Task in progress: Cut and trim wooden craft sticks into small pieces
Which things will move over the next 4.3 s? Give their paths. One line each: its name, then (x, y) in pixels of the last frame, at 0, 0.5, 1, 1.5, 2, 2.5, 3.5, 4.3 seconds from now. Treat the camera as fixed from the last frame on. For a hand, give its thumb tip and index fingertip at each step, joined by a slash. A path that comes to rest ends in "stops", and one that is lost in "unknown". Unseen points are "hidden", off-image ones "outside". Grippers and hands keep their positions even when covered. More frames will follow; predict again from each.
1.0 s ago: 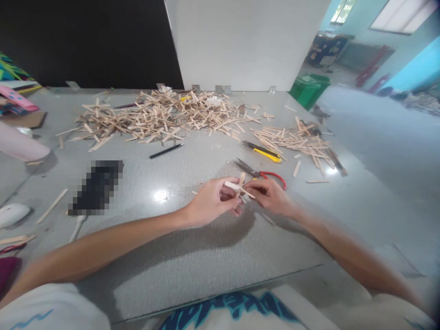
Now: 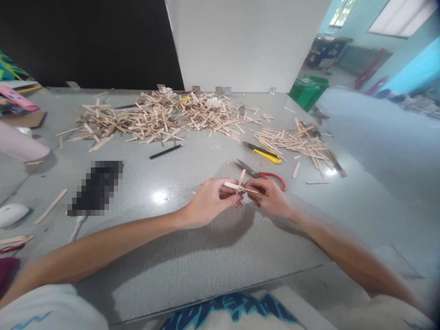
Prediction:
crossed wooden craft sticks: (240, 188) (240, 190) (240, 186) (241, 188) (235, 180) (235, 190) (235, 187) (199, 125)
small yellow-handled tool: hidden (262, 197) (260, 191) (257, 186) (255, 181) (261, 199) hidden (254, 183)
left hand: (245, 197)/(246, 195) (246, 200)/(247, 194) (245, 201)/(247, 187) (243, 201)/(248, 189) (237, 192)/(240, 177) (243, 197)/(240, 174) (236, 199)/(240, 180) (206, 128)/(204, 123)
right hand: (242, 190)/(248, 201) (245, 191)/(247, 200) (242, 191)/(245, 199) (241, 185)/(245, 197) (248, 184)/(242, 180) (243, 195)/(239, 190) (239, 197)/(237, 185) (244, 189)/(244, 197)

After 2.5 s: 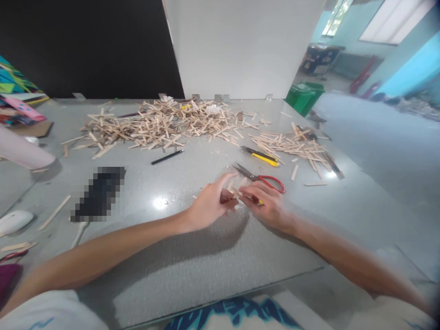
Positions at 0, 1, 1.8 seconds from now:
crossed wooden craft sticks: (234, 193) (235, 191) (199, 131)
small yellow-handled tool: (260, 202) hidden (254, 186)
left hand: (242, 200)/(239, 178) (236, 203)/(239, 184) (205, 134)/(204, 129)
right hand: (242, 198)/(238, 193) (239, 200)/(237, 188) (243, 192)/(243, 200)

